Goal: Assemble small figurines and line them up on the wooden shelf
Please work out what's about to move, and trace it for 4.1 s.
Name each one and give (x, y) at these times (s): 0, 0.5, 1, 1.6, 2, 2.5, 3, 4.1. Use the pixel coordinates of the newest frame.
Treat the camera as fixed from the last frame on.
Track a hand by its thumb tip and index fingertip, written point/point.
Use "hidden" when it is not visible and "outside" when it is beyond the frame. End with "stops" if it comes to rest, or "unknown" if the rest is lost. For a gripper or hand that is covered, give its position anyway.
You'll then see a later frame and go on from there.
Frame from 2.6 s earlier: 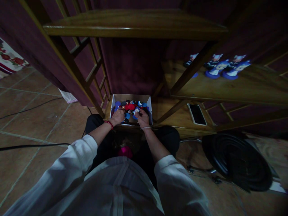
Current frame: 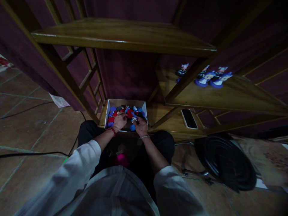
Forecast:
left hand: (125, 117)/(128, 115) (126, 113)/(127, 110) (126, 114)/(129, 111) (127, 112)/(127, 111) (130, 111)/(126, 110) (127, 110)/(126, 110) (126, 109)/(126, 109) (124, 116)/(127, 114)

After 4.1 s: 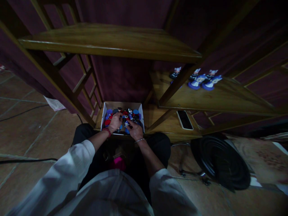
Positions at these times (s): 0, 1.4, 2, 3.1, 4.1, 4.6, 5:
white-haired figurine: (127, 124) (128, 124) (128, 122) (127, 125) (135, 126) stops
left hand: (120, 118)/(123, 116) (129, 116)/(130, 116) (126, 115)/(127, 113) (120, 120)/(122, 117) (120, 125)/(123, 121) stops
right hand: (127, 126)/(126, 121) (127, 126)/(127, 121) (129, 125)/(129, 120) (127, 126)/(127, 121) (139, 125)/(135, 122) (137, 125)/(135, 119) (138, 128)/(137, 126)

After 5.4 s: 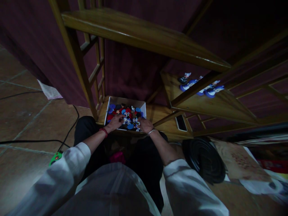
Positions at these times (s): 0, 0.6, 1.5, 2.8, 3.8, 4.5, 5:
white-haired figurine: (137, 124) (136, 122) (131, 122) (131, 119) (135, 119) (135, 119) (133, 120)
left hand: (123, 121)/(126, 117) (123, 120)/(125, 117) (124, 120)/(125, 118) (127, 122)/(129, 119) (127, 125)/(130, 118) (128, 126)/(131, 122) (127, 125)/(130, 124)
right hand: (138, 126)/(138, 122) (137, 123)/(136, 121) (131, 123)/(129, 121) unknown

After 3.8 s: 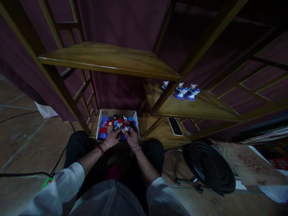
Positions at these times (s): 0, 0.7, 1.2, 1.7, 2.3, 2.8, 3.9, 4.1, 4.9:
left hand: (119, 136)/(122, 128) (120, 136)/(123, 132) (119, 136)/(122, 134) (119, 136)/(122, 134) (119, 137)/(121, 136) (119, 138)/(121, 136) (119, 137)/(121, 136) (116, 131)/(119, 129) unknown

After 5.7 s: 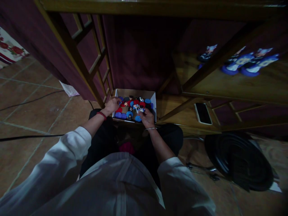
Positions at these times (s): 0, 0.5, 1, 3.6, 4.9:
round purple figurine base: hidden hidden (129, 110) (137, 112) (138, 112)
left hand: (118, 103)/(122, 102) (124, 117)/(126, 114) (129, 110)/(130, 107) (135, 112)/(137, 110) (137, 111)/(137, 111)

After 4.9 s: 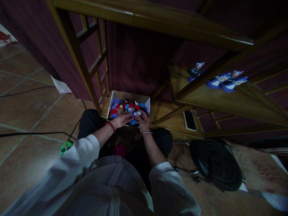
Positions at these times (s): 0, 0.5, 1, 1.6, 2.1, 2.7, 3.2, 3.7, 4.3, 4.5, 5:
right hand: (137, 114)/(139, 110) (137, 114)/(138, 110) (136, 114)/(137, 110) (135, 115)/(136, 111) (134, 115)/(135, 111) (133, 116)/(133, 112) (133, 116)/(132, 111) (133, 116)/(133, 112) (133, 116)/(134, 112) (134, 116)/(134, 112) (135, 117)/(135, 114)

